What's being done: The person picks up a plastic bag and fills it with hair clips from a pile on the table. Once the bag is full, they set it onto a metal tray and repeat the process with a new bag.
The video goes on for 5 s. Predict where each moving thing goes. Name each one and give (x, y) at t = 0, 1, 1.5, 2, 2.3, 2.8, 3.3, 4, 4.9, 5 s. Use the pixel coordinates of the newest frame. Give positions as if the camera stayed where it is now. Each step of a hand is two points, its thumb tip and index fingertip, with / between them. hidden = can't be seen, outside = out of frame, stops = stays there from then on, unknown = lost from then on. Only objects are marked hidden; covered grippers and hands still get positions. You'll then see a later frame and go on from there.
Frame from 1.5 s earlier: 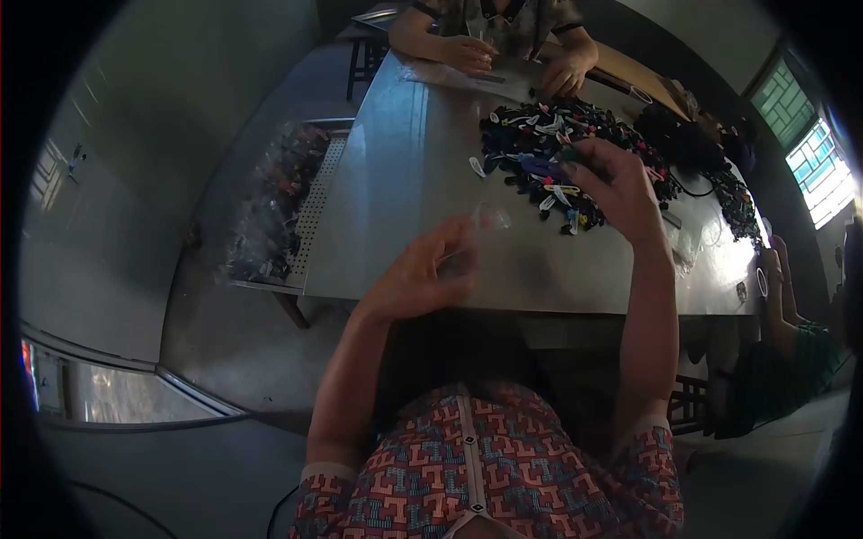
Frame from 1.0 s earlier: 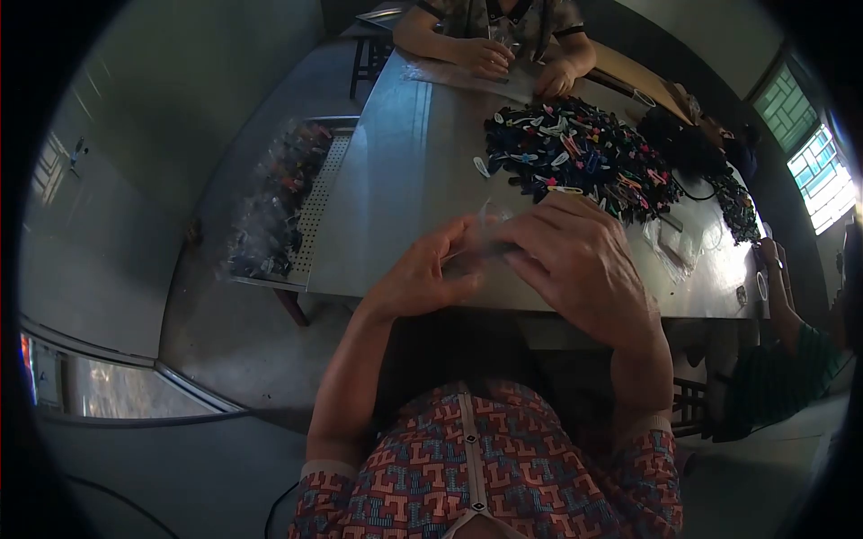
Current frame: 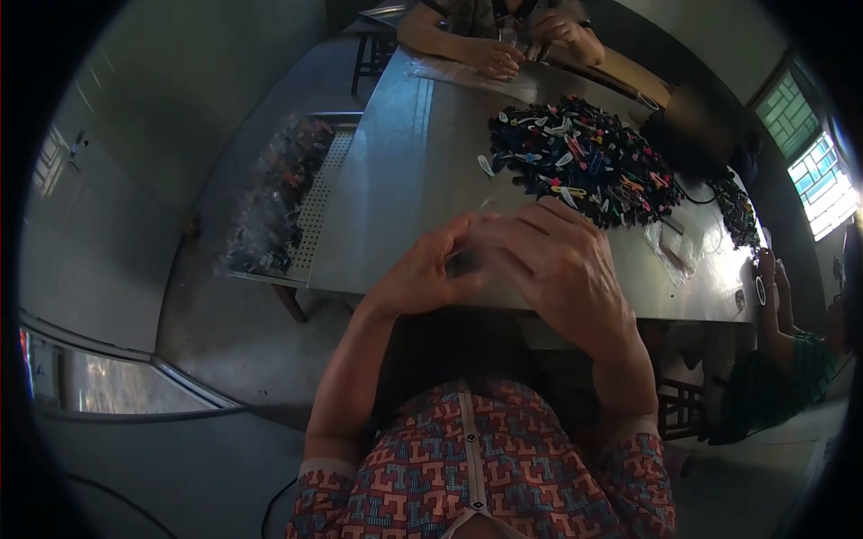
small dark claw clip: hidden hidden hidden hidden (552, 205) (511, 219) (488, 216) hidden hidden hidden
small dark claw clip: hidden hidden hidden hidden hidden hidden hidden (547, 208) (488, 218) hidden
left hand: (482, 283)/(497, 221) (480, 276)/(491, 219) (481, 277)/(494, 219) (482, 274)/(488, 245) (480, 274)/(495, 226) (484, 275)/(493, 221) (481, 275)/(489, 229) (480, 274)/(495, 219) (482, 273)/(490, 213) (481, 269)/(487, 208)
right hand: (499, 250)/(486, 232) (507, 179)/(494, 150) (560, 193)/(549, 164) (565, 194)/(563, 184) (553, 206)/(553, 198) (530, 223)/(524, 207) (513, 225)/(506, 206) (546, 215)/(550, 204) (502, 225)/(495, 202) (503, 223)/(494, 194)

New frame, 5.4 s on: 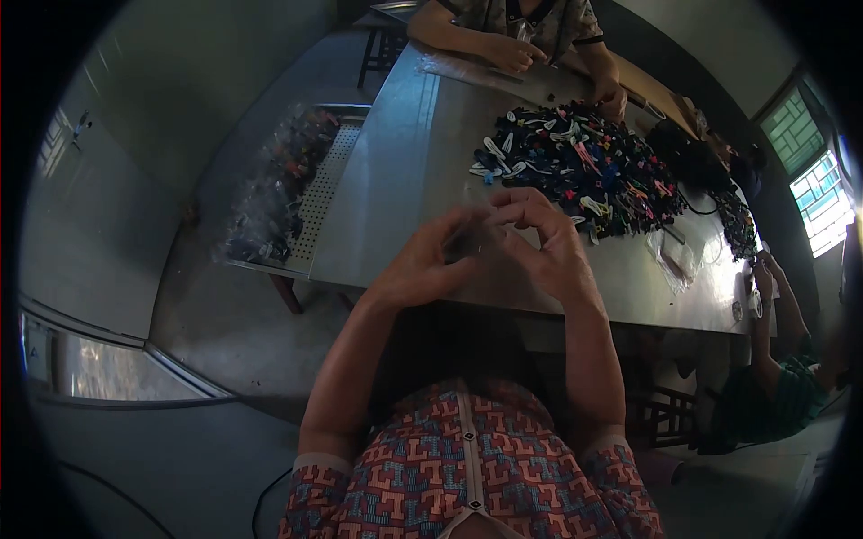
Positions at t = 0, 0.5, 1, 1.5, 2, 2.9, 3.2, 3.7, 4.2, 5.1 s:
clear plastic bag: (475, 234) (474, 232) (462, 238) (364, 178) (261, 191) (259, 208) (264, 206) (284, 199) stops
clear plastic bag: hidden hidden hidden hidden hidden hidden hidden hidden (688, 218) (677, 267)
green snap hair clip: hidden (468, 235) (467, 246) (387, 197) hidden hidden hidden hidden hidden hidden
left hand: (479, 265)/(488, 215) (454, 209)/(456, 204) (455, 201)/(446, 182) (377, 170)/(377, 166) (258, 188)/(256, 188) (282, 239)/(270, 228) (295, 240)/(294, 234) (279, 250)/(278, 239) (278, 217)/(270, 196) (501, 195)/(513, 174)
right hand: (501, 237)/(488, 217) (503, 221)/(500, 211) (490, 230)/(481, 222) (496, 230)/(488, 219) (478, 252)/(469, 245) (480, 253)/(472, 247) (484, 248)/(475, 244) (481, 244)/(472, 227) (486, 246)/(482, 228) (694, 252)/(694, 253)

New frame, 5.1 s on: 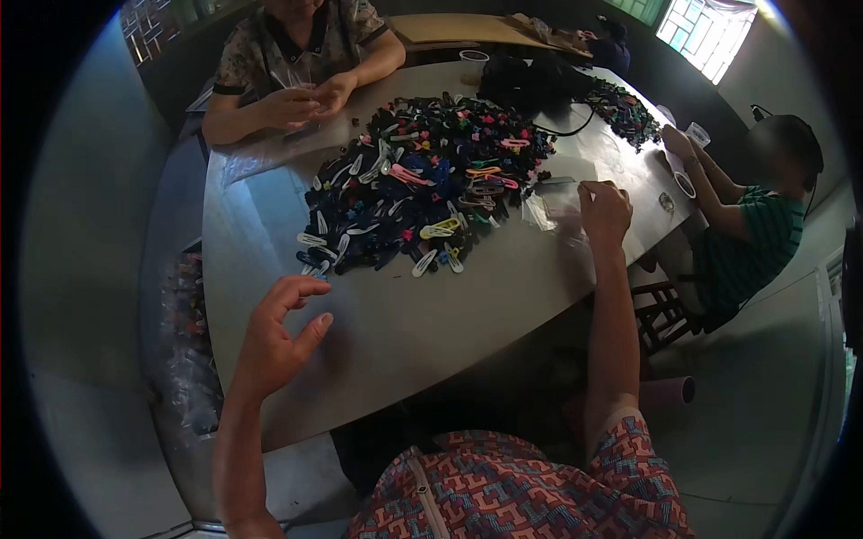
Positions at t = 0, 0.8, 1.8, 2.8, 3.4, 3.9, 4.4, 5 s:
clear plastic bag: (573, 213) (297, 236) (313, 231) (305, 248) (305, 253) stops
left hand: (326, 318)/(324, 288) (272, 237)/(317, 232) (298, 256)/(307, 251) (334, 283)/(285, 215) (326, 287)/(291, 225) stops
right hand: (584, 188)/(585, 187) (353, 210)/(328, 203) (345, 230)/(337, 230) (336, 254)/(347, 252) (336, 248)/(332, 239) (340, 247)/(342, 244) (343, 254)/(337, 251) (337, 264)/(319, 254)

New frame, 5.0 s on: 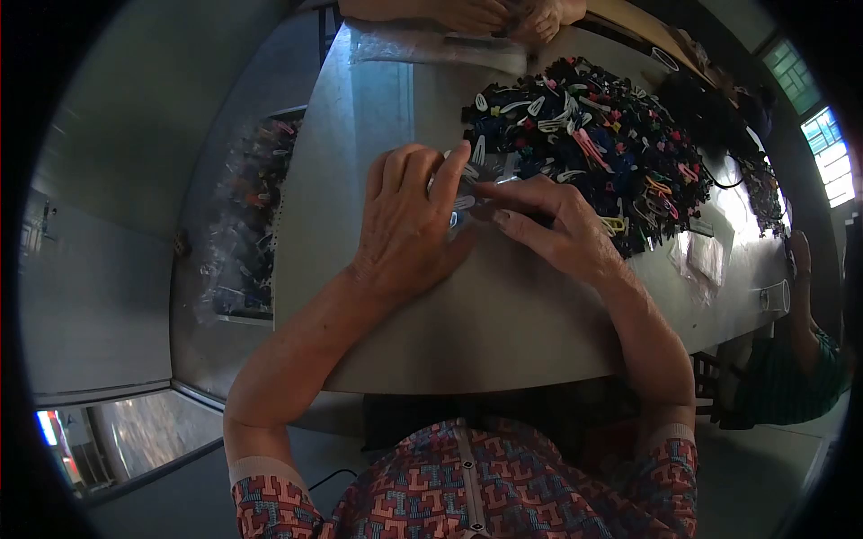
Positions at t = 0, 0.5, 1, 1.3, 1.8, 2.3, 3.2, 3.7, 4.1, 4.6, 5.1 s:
clear plastic bag: (479, 191) (478, 188) (484, 197) (482, 203) (481, 209) (467, 202) (464, 200) (463, 202) stops
glossy snap hair clip: hidden hidden hidden hidden hidden hidden hidden (528, 193) (533, 182) (493, 194) (482, 200)
left hand: (461, 225)/(465, 147) (461, 213)/(461, 129) (469, 222)/(475, 138) (466, 218)/(470, 136) (460, 214)/(473, 139) (454, 215)/(461, 134) (453, 219)/(449, 136) (454, 219)/(450, 137) (452, 221)/(450, 139) (457, 229)/(457, 146) (460, 232)/(453, 148)
right hand: (503, 215)/(482, 191) (500, 220)/(477, 207) (493, 231)/(465, 200) (494, 237)/(468, 196) (484, 255)/(461, 188) (501, 238)/(477, 177) (543, 199)/(537, 187) (544, 193)/(539, 182) (536, 183)/(530, 168) (508, 190)/(503, 176) (502, 199)/(494, 189)

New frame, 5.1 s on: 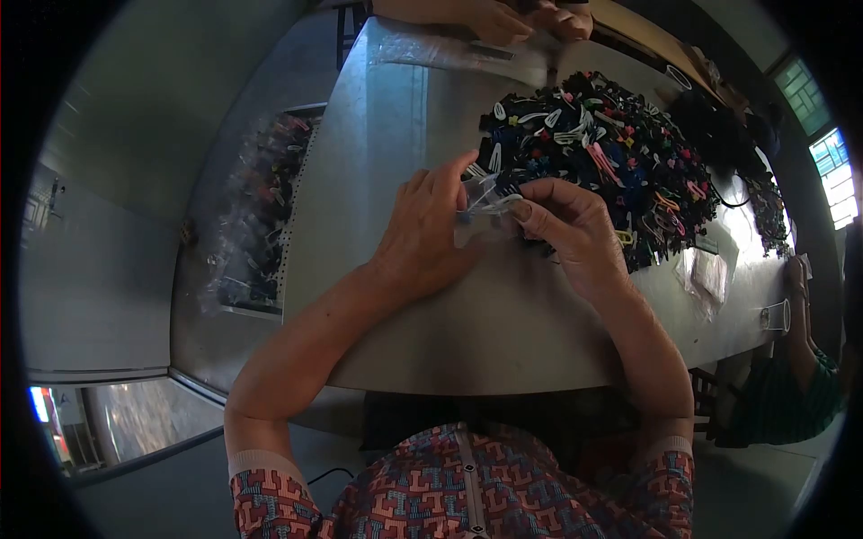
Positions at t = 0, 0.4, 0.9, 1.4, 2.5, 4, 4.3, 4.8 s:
clear plastic bag: (481, 213) (483, 211) (480, 213) (482, 212) (470, 209) (491, 224) (493, 231) (491, 235)
glossy snap hair clip: (499, 206) (510, 200) (490, 219) (475, 232) (462, 222) (473, 239) (477, 246) hidden
small black hair clip: hidden hidden hidden hidden (541, 226) (528, 218) (511, 235) hidden
left hand: (474, 237)/(474, 154) (475, 233)/(474, 153) (478, 234)/(475, 153) (476, 240)/(478, 156) (483, 224)/(474, 143) (478, 246)/(488, 161) (481, 255)/(498, 167) (484, 251)/(500, 167)
right hand: (519, 206)/(511, 196) (520, 205)/(505, 201) (522, 222)/(512, 204) (515, 218)/(509, 194) (558, 227)/(556, 215) (540, 217)/(520, 202) (526, 240)/(506, 225) (501, 238)/(491, 210)

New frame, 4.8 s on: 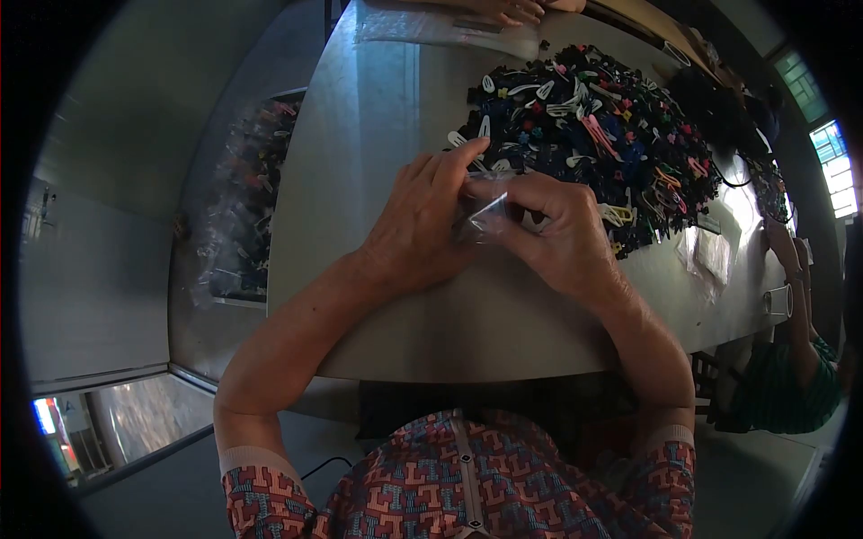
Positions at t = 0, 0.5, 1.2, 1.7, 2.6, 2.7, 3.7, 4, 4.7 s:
clear plastic bag: (479, 212) (463, 189) (462, 183) (471, 200) (458, 184) (464, 189) (491, 173) (491, 187) (197, 211)
glossy snap hair clip: hidden hidden hidden (463, 219) hidden hidden (483, 205) (477, 216) (212, 230)
small dark hair clip: hidden hidden (531, 191) (498, 190) hidden hidden hidden hidden hidden
left hand: (473, 229)/(486, 138) (462, 209)/(457, 122) (462, 205)/(460, 124) (467, 222)/(473, 134) (476, 217)/(448, 121) (478, 221)/(450, 122) (463, 168)/(466, 153) (468, 163)/(467, 149) (176, 197)/(181, 193)
right hand: (489, 214)/(477, 184) (519, 208)/(529, 191) (535, 194)/(541, 183) (515, 200)/(504, 185) (502, 198)/(504, 179) (480, 218)/(486, 188) (528, 166)/(513, 130) (527, 172)/(512, 125) (502, 192)/(482, 187)

